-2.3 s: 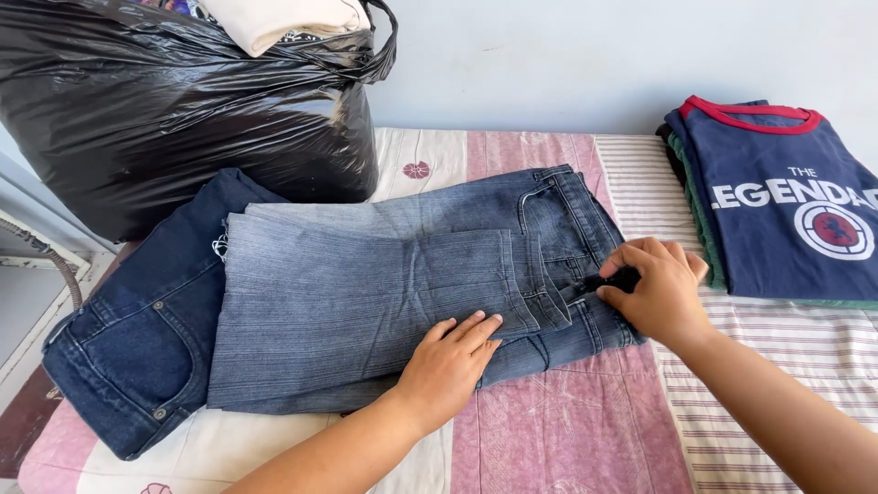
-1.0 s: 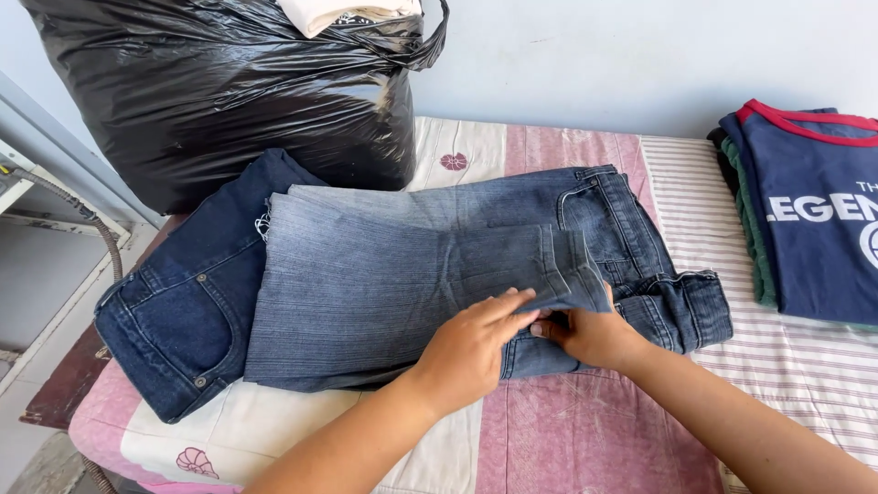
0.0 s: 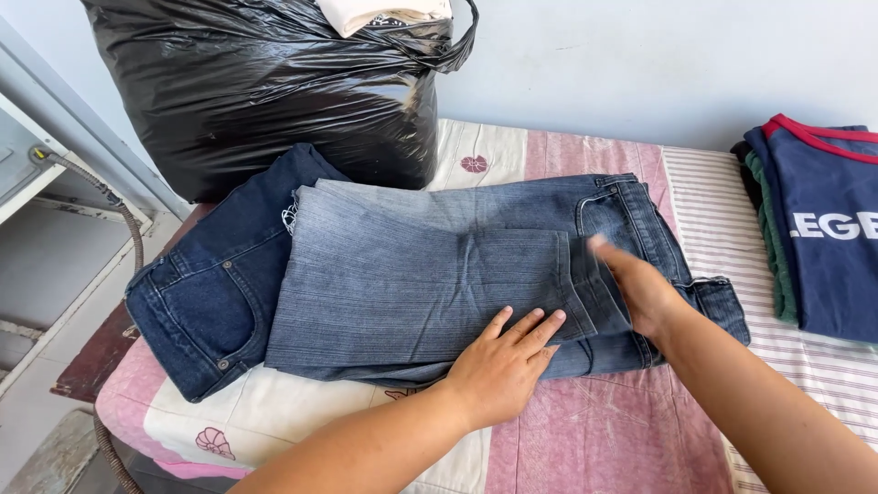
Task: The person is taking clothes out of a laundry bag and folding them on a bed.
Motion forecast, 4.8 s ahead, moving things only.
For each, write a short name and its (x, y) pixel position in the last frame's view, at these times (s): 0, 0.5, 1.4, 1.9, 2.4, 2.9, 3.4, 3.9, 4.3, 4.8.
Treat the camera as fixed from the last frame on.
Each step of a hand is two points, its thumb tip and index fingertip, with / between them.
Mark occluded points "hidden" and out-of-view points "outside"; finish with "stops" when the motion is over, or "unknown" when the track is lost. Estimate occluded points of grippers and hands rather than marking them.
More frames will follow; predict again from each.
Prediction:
left hand: (539, 368)/(558, 345) (537, 373)/(567, 338) (540, 371)/(567, 330) (525, 313)/(514, 267) (495, 268)/(459, 234) (523, 340)/(517, 295) (542, 315)/(508, 262) (487, 377)/(491, 369) (476, 368)/(475, 366) (459, 365)/(452, 361)
right hand: (597, 243)/(579, 260) (594, 260)/(592, 227) (610, 306)/(607, 275) (599, 322)/(611, 263) (598, 325)/(596, 278) (601, 325)/(597, 281) (605, 323)/(605, 277) (551, 345)/(534, 329) (557, 342)/(557, 346) (457, 322)/(442, 281)

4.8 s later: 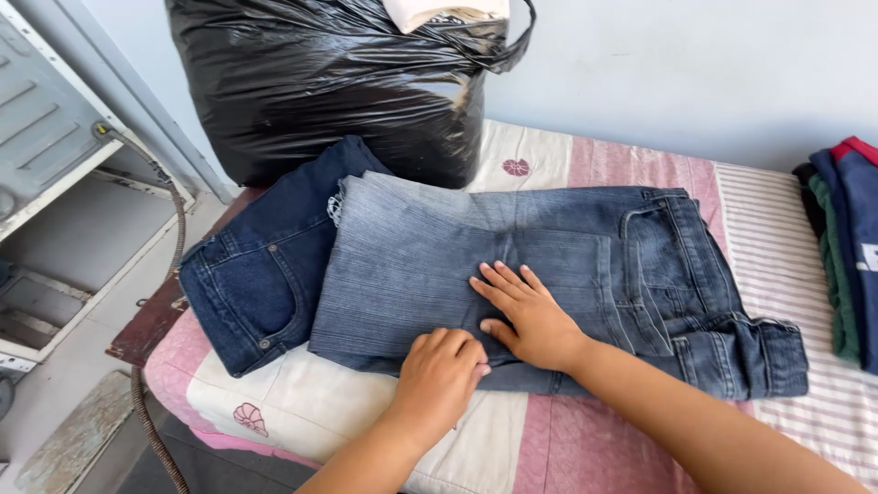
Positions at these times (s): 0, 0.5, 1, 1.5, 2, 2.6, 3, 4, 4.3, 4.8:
faded blue jeans: (542, 285) (547, 286) (542, 283) (553, 284) (553, 283) (550, 282) (571, 279) (605, 297) (632, 276) (647, 296)
left hand: (483, 368)/(477, 363) (356, 311)/(324, 276) (373, 279)/(377, 248) (407, 275)/(413, 229) (405, 256)/(406, 223) (412, 246)/(410, 218) (436, 244)/(437, 212) (611, 266)/(599, 232) (550, 254)/(538, 203) (583, 320)/(577, 260)
right hand: (483, 325)/(472, 283) (475, 343)/(488, 268) (471, 276)/(480, 247) (481, 231)/(480, 206) (497, 290)/(490, 273) (513, 380)/(494, 323) (503, 364)/(494, 331) (614, 263)/(607, 265) (678, 231)/(670, 236) (698, 265)/(692, 248)

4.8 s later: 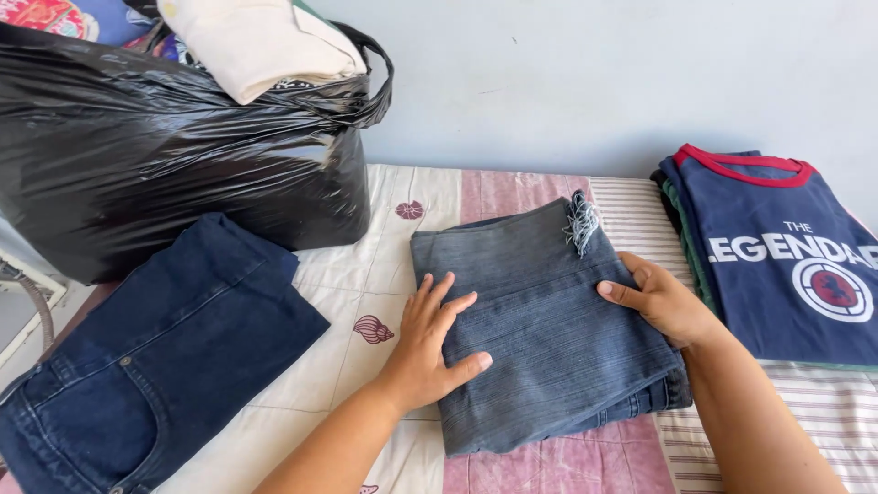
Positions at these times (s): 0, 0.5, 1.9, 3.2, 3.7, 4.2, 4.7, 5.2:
faded blue jeans: (546, 324) (541, 325) (539, 329) (548, 316) (591, 219) (590, 224) (599, 221) (599, 221)
left hand: (490, 363)/(477, 300) (513, 441)/(507, 330) (496, 349)/(443, 289) (475, 319)/(435, 268) (524, 224)/(498, 192) (522, 227)/(499, 198) (591, 231)/(589, 204) (762, 268)/(713, 220)
right hand: (585, 285)/(578, 267) (591, 306)/(582, 288) (588, 325)/(627, 302) (605, 317)/(593, 285) (644, 233)/(659, 204) (640, 236)/(667, 213) (821, 255)/(831, 235) (823, 215)/(859, 244)

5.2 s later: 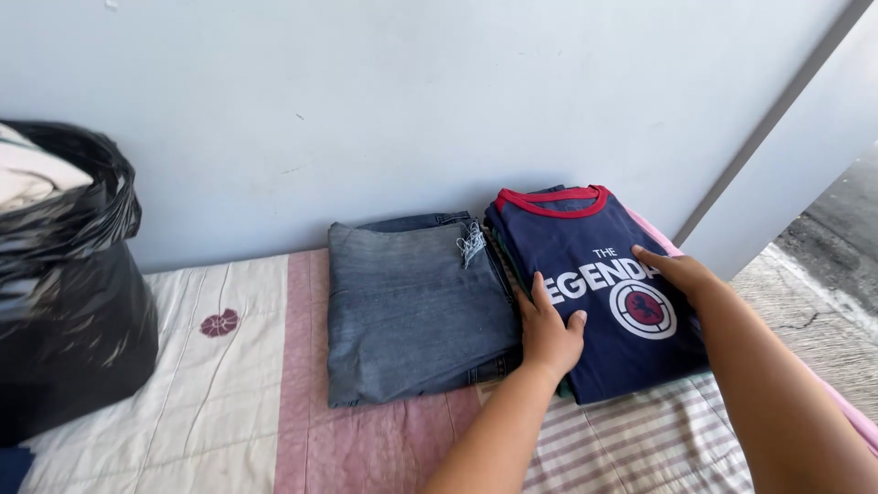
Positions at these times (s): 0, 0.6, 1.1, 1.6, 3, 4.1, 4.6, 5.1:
faded blue jeans: (418, 309) (418, 309) (418, 309) (418, 309) (402, 315) (414, 316) (412, 348) outside
dark navy jeans: (11, 469) (11, 469) (11, 469) (11, 469) (11, 469) (11, 469) (11, 469) outside
stack of folded T-shirts with navy printed top: (606, 288) (604, 289) (608, 277) (601, 268) (557, 339) stops
left hand: (580, 313)/(532, 272) (578, 312)/(535, 274) (600, 322)/(545, 275) (602, 329)/(557, 279) (369, 348)/(314, 313) (395, 350)/(374, 304) (383, 337)/(384, 313) outside
right hand: (615, 251)/(652, 266) (625, 230)/(643, 265) (635, 219)/(655, 254) (600, 203)/(623, 191) (487, 307)/(517, 303) (471, 303)/(491, 278) (385, 349)/(390, 320) (371, 368)/(377, 344)

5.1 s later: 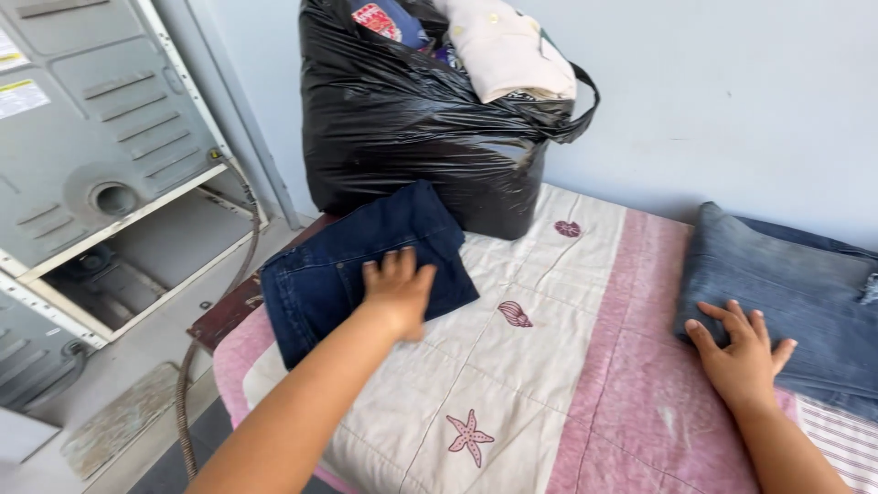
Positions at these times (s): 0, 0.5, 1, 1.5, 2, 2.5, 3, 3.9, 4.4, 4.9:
dark navy jeans: (364, 274) (365, 262) (432, 296) (602, 400) (618, 383) (617, 372) (613, 370) (605, 363) (615, 363) (599, 362)
left hand: (422, 330)/(435, 267) (382, 294)/(367, 278) (436, 192)/(461, 207) (744, 344)/(734, 300) (525, 337)/(545, 274) (525, 243)/(519, 241) (515, 229)/(500, 232) (673, 307)/(652, 308) (681, 309)/(648, 303) (699, 351)/(691, 316)
right hand: (690, 324)/(697, 310) (617, 356)/(622, 326) (608, 363)/(607, 322) (757, 309)/(782, 297) (846, 322)/(866, 306) (845, 321)/(850, 276) (853, 347)/(799, 283) (798, 311)/(800, 297) (774, 324)/(805, 293) (743, 340)/(770, 318)

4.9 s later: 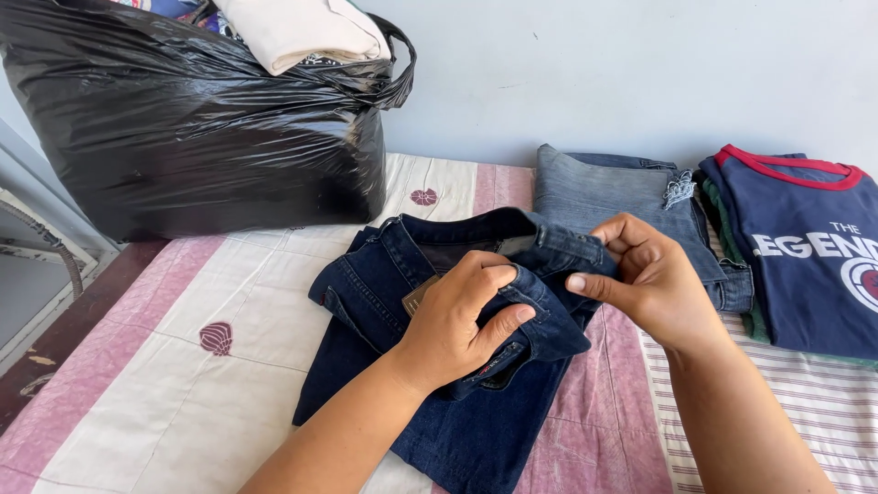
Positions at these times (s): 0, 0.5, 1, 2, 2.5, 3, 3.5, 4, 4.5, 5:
dark navy jeans: (453, 343) (451, 348) (452, 351) (459, 341) (451, 349) (439, 358) (435, 360) (437, 359) (437, 359) (455, 330)
left hand: (528, 312)/(517, 277) (526, 299)/(516, 281) (525, 297)/(503, 281) (414, 246)/(392, 234) (457, 266)/(435, 252) (514, 306)/(493, 272) (497, 282)/(459, 272) (473, 260)/(472, 243) (486, 269)/(485, 253) (419, 239)/(393, 204)
right hand: (572, 283)/(589, 256) (560, 282)/(546, 238) (545, 295)/(526, 257) (566, 300)/(558, 280) (525, 305)/(535, 281) (523, 321)/(537, 308) (510, 333)/(527, 320) (509, 331)/(521, 316) (510, 318)/(530, 295) (592, 306)/(596, 268)

